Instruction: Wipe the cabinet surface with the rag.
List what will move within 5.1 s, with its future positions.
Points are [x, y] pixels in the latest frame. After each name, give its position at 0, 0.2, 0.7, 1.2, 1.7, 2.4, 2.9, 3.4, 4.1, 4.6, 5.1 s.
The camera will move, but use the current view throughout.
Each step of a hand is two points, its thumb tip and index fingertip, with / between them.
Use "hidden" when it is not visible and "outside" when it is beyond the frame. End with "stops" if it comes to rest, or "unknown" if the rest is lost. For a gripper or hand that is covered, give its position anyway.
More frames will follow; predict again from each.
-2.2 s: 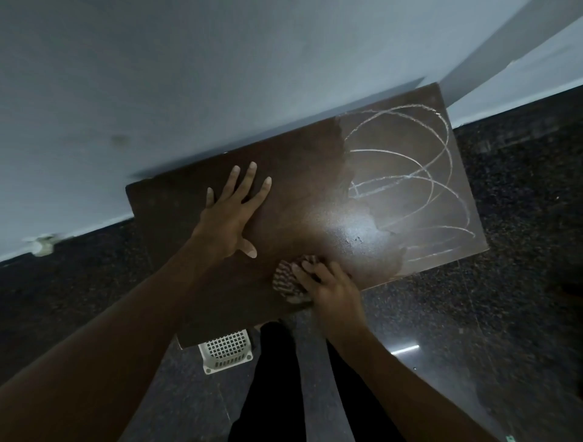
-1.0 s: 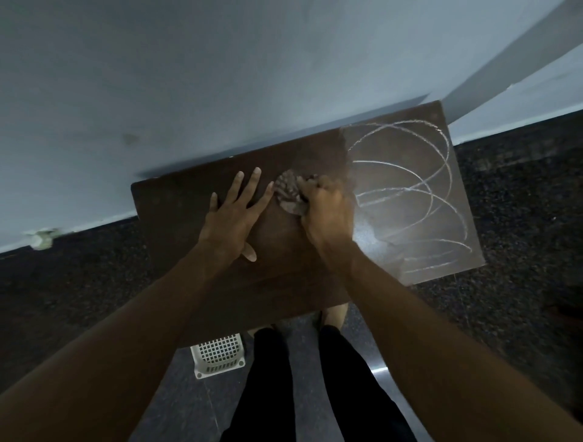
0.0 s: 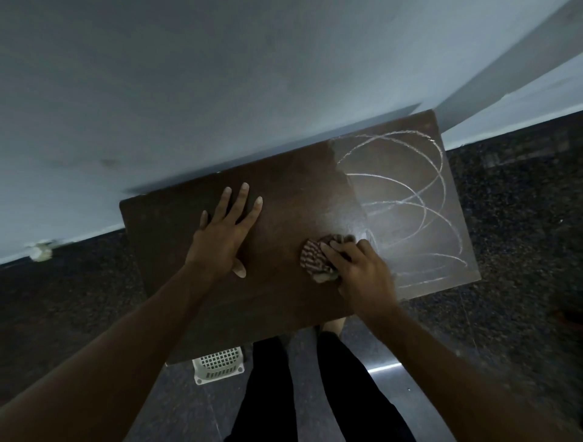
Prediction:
striped brown rag: [321, 258] [324, 208] [307, 213] [299, 226] [295, 165] [284, 168] [395, 126] [327, 153] [314, 178] [414, 126] [295, 221]
right hand: [347, 285]/[331, 248] [339, 237]/[338, 200] [332, 226]/[322, 206] [320, 242]/[311, 218] [312, 170]/[304, 148] [301, 170]/[295, 159] [411, 137]/[407, 123] [346, 157]/[337, 140] [336, 184]/[327, 169] [430, 138]/[426, 127] [319, 227]/[303, 212]

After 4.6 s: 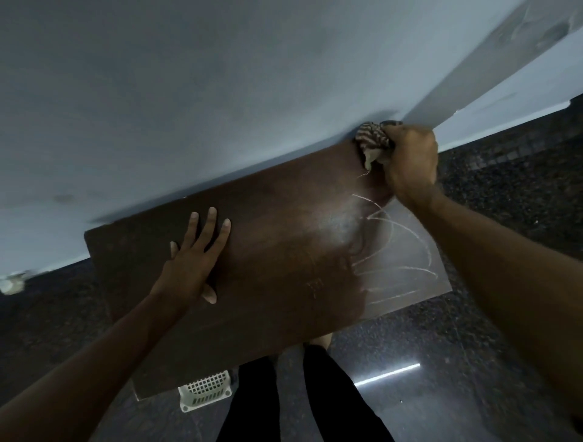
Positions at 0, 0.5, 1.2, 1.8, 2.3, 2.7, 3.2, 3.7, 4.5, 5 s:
striped brown rag: [374, 143] [263, 242] [191, 211] [122, 292] [205, 233] [197, 325] [181, 315] [331, 240] [382, 187] [353, 228]
left hand: [208, 302]/[217, 217] [206, 307]/[219, 219] [202, 296]/[203, 250] [82, 265]/[95, 243] [135, 268]/[137, 234] [131, 264]/[136, 232] [149, 266]/[137, 233] [274, 280]/[257, 213] [288, 286]/[279, 203] [291, 287]/[279, 203]
right hand: [390, 154]/[387, 143] [287, 247]/[271, 233] [206, 208]/[199, 198] [147, 302]/[126, 283] [222, 251]/[213, 223] [224, 349]/[199, 321] [203, 331]/[184, 306] [347, 254]/[336, 228] [397, 200]/[391, 181] [379, 244]/[363, 216]

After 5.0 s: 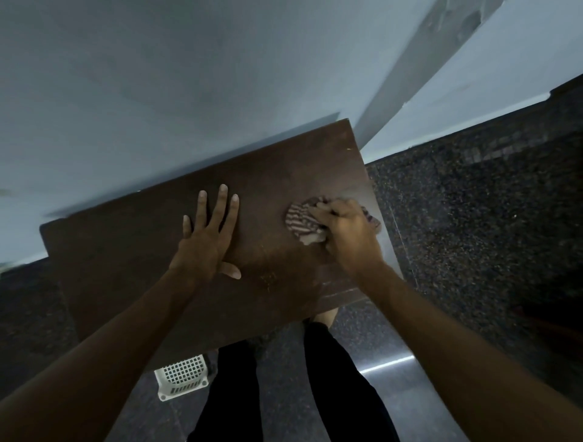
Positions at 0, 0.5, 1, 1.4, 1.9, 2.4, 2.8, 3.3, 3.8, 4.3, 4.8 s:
striped brown rag: [307, 221] [290, 169] [331, 157] [341, 195] [363, 243] [357, 235] [302, 292] [348, 271] [237, 301] [375, 253] [257, 320]
left hand: [244, 280]/[232, 197] [245, 278]/[231, 197] [244, 279]/[232, 197] [243, 281]/[232, 197] [245, 281]/[233, 198] [244, 281]/[234, 198] [244, 281]/[235, 198] [246, 278]/[234, 197] [239, 278]/[234, 195] [228, 285]/[233, 196] [225, 283]/[232, 195]
right hand: [333, 238]/[316, 209] [304, 175]/[301, 155] [332, 157]/[337, 151] [358, 202]/[361, 203] [381, 264]/[375, 235] [381, 258]/[374, 227] [318, 317]/[310, 289] [370, 294]/[362, 263] [251, 326]/[244, 296] [396, 283]/[391, 250] [274, 331]/[262, 309]

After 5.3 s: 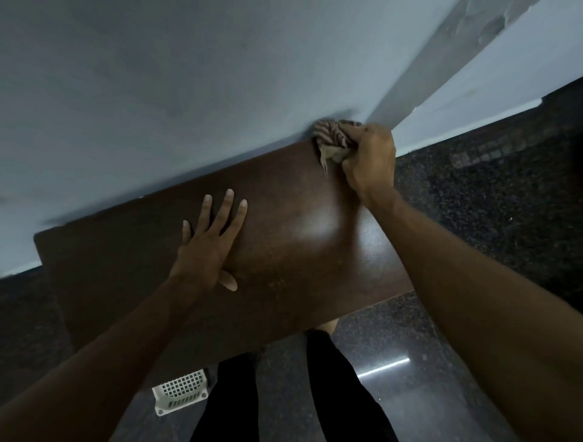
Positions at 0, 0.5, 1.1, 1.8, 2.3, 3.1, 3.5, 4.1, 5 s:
striped brown rag: [332, 141] [386, 198] [364, 132] [420, 288] [284, 342] [176, 377] [120, 395] [121, 220] [273, 190]
left hand: [232, 294]/[240, 200] [234, 294]/[240, 199] [233, 296]/[241, 201] [233, 295]/[242, 203] [185, 338]/[170, 308] unknown
right hand: [347, 151]/[340, 130] [387, 202]/[390, 212] [359, 125]/[380, 144] [419, 294]/[415, 296] [285, 333]/[287, 340] unknown

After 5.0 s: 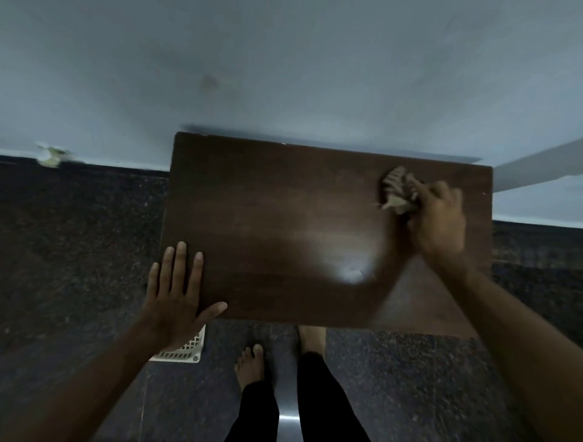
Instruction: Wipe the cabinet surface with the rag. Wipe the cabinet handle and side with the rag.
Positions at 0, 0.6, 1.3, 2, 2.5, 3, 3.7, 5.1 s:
striped brown rag: [399, 190] [226, 211] [414, 250] [306, 295] [308, 305] [311, 315] [376, 325] [292, 333]
left hand: [223, 298]/[197, 250] [225, 302]/[195, 255] [229, 309]/[198, 254] [229, 306]/[197, 247] [301, 291]/[294, 248] [296, 281]/[293, 245] [296, 290]/[291, 259] [298, 297]/[294, 275]
right hand: [420, 219]/[416, 185] [239, 220]/[237, 194] [425, 281]/[429, 250] [313, 311]/[318, 283] unknown

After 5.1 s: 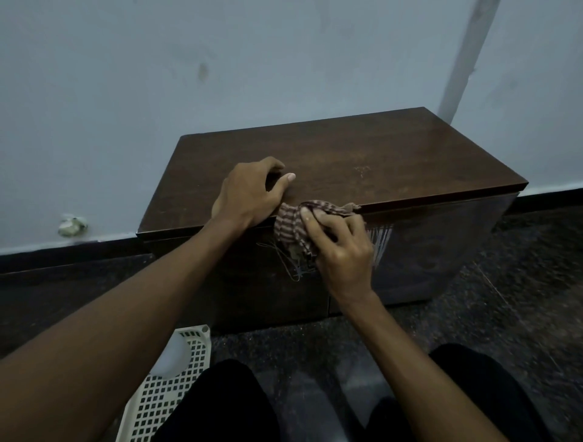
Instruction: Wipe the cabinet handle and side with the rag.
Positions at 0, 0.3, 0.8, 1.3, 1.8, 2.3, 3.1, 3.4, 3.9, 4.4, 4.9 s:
striped brown rag: [301, 226] [342, 221] [307, 228] [277, 243] [312, 235] [246, 274] [269, 269] [275, 258] [278, 250] [282, 259] [286, 263]
left hand: [292, 171]/[285, 166] [289, 170]/[281, 166] [286, 168]/[281, 167] [278, 164]/[277, 161] [287, 164]/[279, 160] [286, 164]/[277, 163] [313, 214]/[306, 182] [309, 222]/[310, 185] stops
right hand: [322, 222]/[311, 206] [361, 218]/[355, 201] [325, 226]/[317, 208] [294, 237]/[286, 226] [324, 252]/[328, 223] [270, 272]/[256, 258] [281, 278]/[284, 255] [277, 267]/[290, 249] [274, 257]/[273, 251] [277, 263]/[280, 258] [272, 274]/[272, 273]

